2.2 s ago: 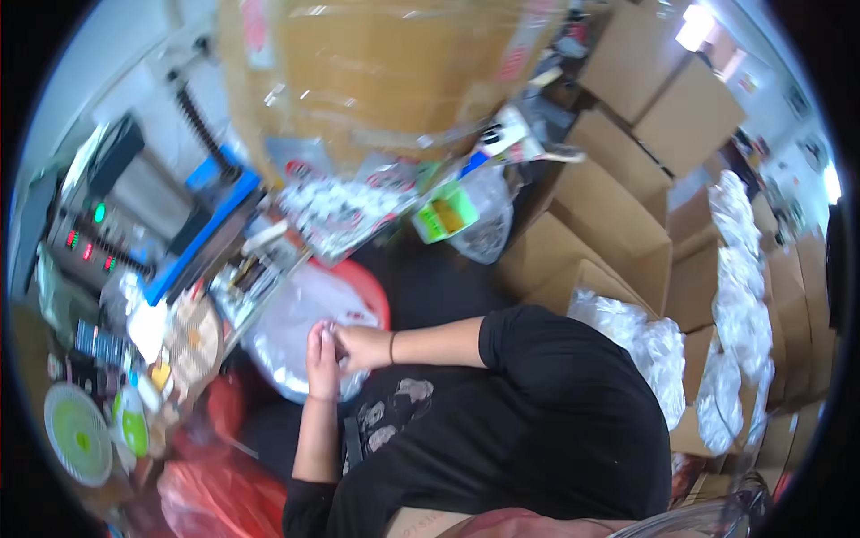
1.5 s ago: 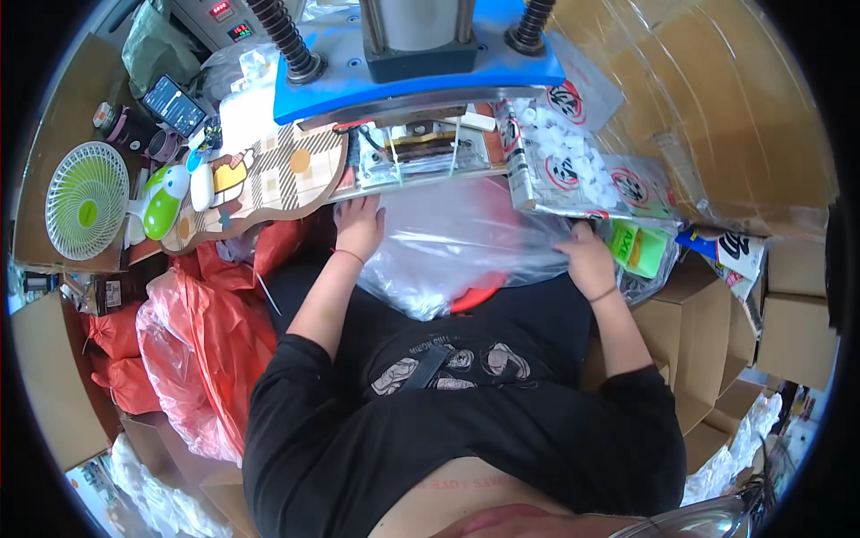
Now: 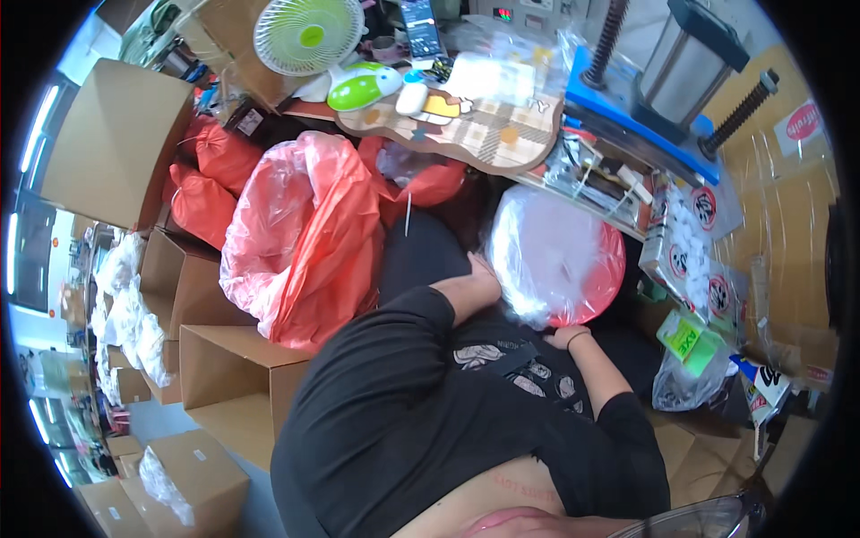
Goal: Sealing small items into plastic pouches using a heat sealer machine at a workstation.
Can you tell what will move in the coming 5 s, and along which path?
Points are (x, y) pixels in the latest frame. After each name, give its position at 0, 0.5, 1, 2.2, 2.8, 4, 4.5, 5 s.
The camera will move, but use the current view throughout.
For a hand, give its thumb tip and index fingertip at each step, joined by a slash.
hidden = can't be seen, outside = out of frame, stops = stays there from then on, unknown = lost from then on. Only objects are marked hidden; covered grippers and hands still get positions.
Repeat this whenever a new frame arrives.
clear plastic liner bag: (544, 256) (618, 253) stops
stack of frosted gold-label pouches: hidden hidden (295, 259) (227, 216) (552, 305) (595, 282) (606, 347) (607, 379)
left hand: (499, 295)/(488, 267) (416, 281)/(422, 270) (311, 306)/(312, 301) (221, 222)/(206, 210) (533, 261)/(530, 241) (592, 297)/(603, 263) (610, 351)/(598, 319) (615, 401)/(616, 353)
right hand: (544, 336)/(551, 316) (516, 340)/(513, 337) (515, 346)/(516, 338) (516, 336)/(514, 327) (597, 306)/(585, 280) (624, 359)/(640, 317) (666, 381)/(667, 338) (677, 403)/(660, 383)

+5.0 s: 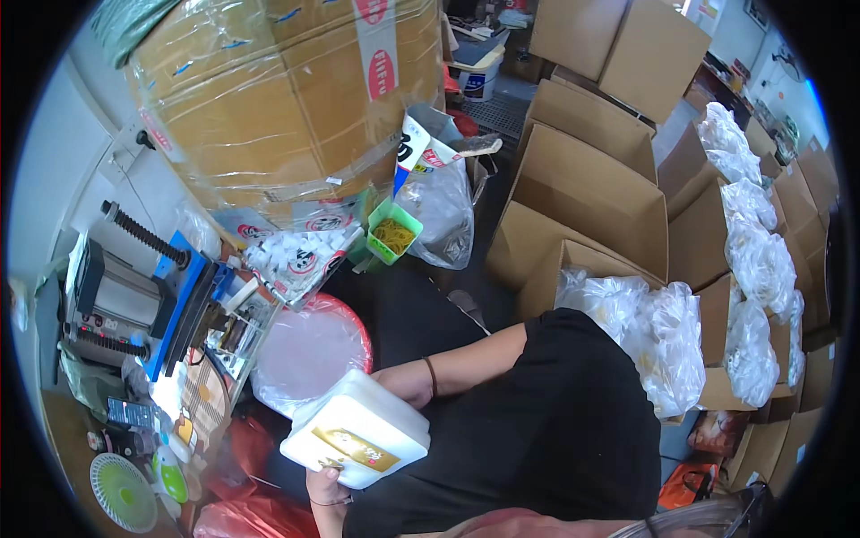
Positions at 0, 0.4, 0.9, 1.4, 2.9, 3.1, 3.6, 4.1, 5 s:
open red sack with plastic lining: (255, 519) (255, 519) (255, 519) (255, 519) outside (267, 528) stops
stack of frosted gold-label pouches: (356, 430) (307, 397) (308, 430) (175, 437) (168, 379) stops
left hand: (333, 471)/(326, 426) (303, 443)/(274, 410) (286, 481)/(274, 450) (172, 473)/(157, 456) outside outside (179, 537)/(172, 537) (170, 524)/(163, 523) (176, 521)/(168, 517)
right hand: (351, 403)/(334, 414) (344, 318)/(351, 335) (334, 308)/(337, 309) (361, 285)/(355, 278) (345, 317)/(344, 304) (329, 317)/(329, 303) (314, 362)/(313, 352) (300, 364)/(299, 356) (302, 376)/(303, 370)

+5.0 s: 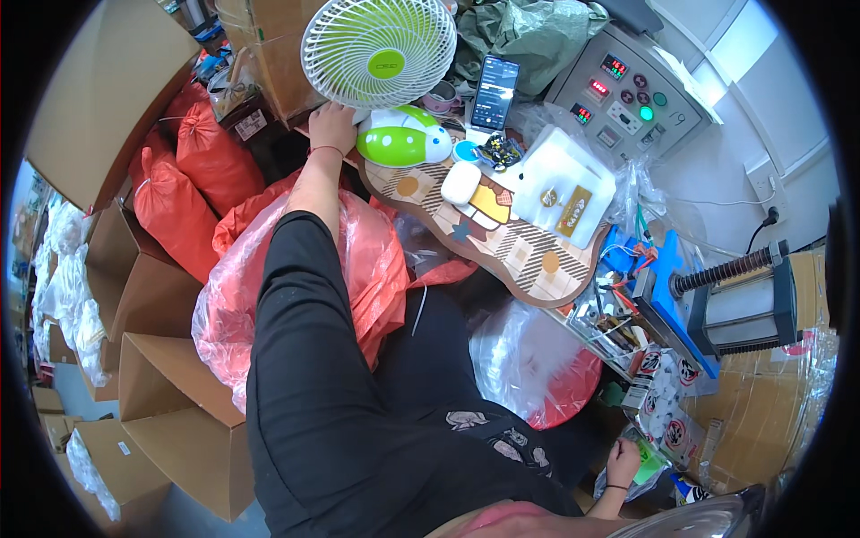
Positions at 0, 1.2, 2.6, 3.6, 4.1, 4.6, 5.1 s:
stack of frosted gold-label pouches: (323, 337) (323, 337) (325, 322) (616, 507) (648, 512) (643, 517) (638, 525)
stack of frosted gold-label pouches: hidden hidden hidden (624, 473) (669, 505) (671, 507) (634, 516)
left hand: (350, 128)/(353, 113) (304, 369)/(312, 353) (316, 349)/(317, 345) (611, 483)/(611, 458) (644, 478)/(641, 480) (649, 490)/(640, 483) (633, 491)/(620, 493)

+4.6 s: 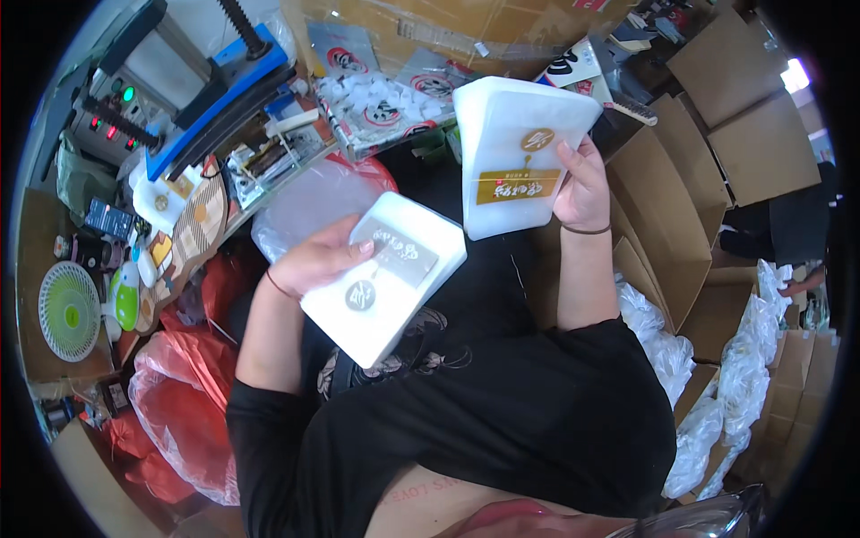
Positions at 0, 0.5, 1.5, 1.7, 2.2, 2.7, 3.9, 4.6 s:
clear plastic liner bag: (312, 208) (312, 208) (312, 208) (312, 208) (312, 208) (312, 208) (312, 208) (288, 247)
stack of frosted gold-label pouches: (384, 276) (412, 292) (375, 297) (380, 294) (387, 302) (339, 261) (170, 205) (176, 217)
stack of frosted gold-label pouches: (520, 156) (408, 275) hidden hidden hidden hidden hidden hidden
left hand: (370, 228)/(395, 219) (366, 254)/(409, 253) (300, 352)/(332, 271) (350, 370)/(313, 264) (345, 342)/(330, 272) (321, 288)/(302, 247) (139, 235)/(124, 216) (168, 245)/(129, 237)
right hand: (565, 149)/(554, 119) (440, 332)/(410, 334) (416, 311)/(421, 200) (421, 323)/(401, 215) (421, 242)/(402, 251) (377, 239)/(371, 251) (445, 158)/(447, 157) (357, 262)/(358, 261)

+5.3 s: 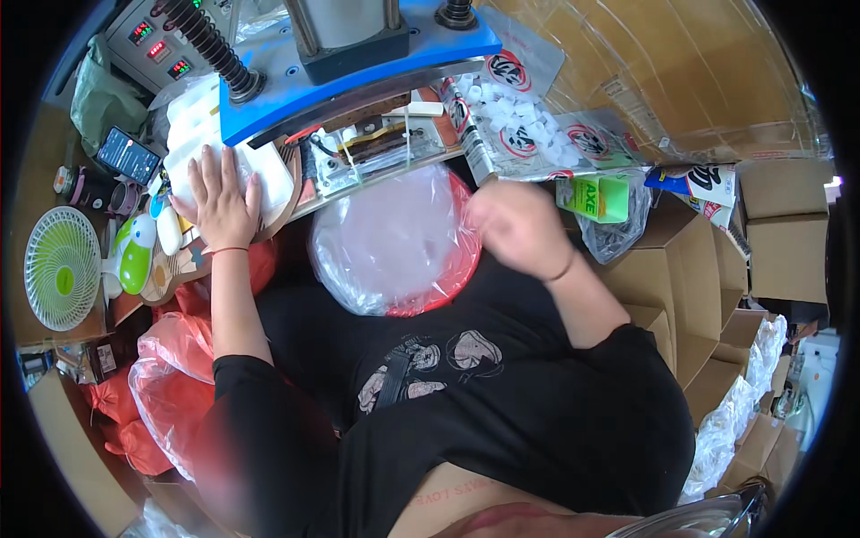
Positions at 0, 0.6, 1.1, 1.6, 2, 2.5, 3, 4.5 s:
single clear gold-label pouch: hidden (256, 165) (361, 217) (431, 248) (447, 256) (426, 250) (389, 195) (388, 193)
small white plastic spout: hidden hidden (467, 175) (371, 192) (392, 180) (378, 188) hidden (336, 146)
left hand: (251, 178)/(226, 149) (296, 206)/(275, 172) (332, 237)/(339, 237) (387, 261)/(392, 259) (397, 259)/(409, 263) (389, 261)/(403, 254) (346, 195)/(353, 184) (351, 198)/(361, 182)
right hand: (478, 224)/(474, 212) (498, 128)/(493, 118) (463, 172)/(466, 157) (382, 191)/(366, 178) (397, 167)/(394, 168) (492, 148)/(486, 131) (478, 152)/(474, 133) (467, 139)/(461, 123)

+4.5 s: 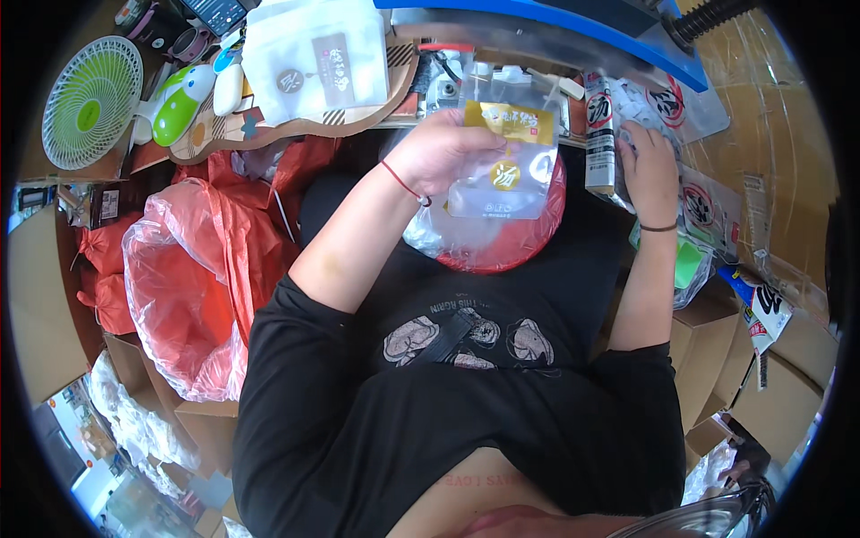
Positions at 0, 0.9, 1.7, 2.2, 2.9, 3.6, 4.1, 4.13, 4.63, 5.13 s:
single clear gold-label pouch: (504, 151) (402, 184) stops
right hand: (625, 146)/(627, 128) (576, 160)/(587, 154) (541, 97)/(546, 107) (618, 121)/(609, 118) (619, 121)/(616, 119) (592, 117)/(595, 114) (572, 107)/(580, 105) (572, 106)/(579, 105) (550, 92)/(559, 102) (638, 139)/(643, 129)

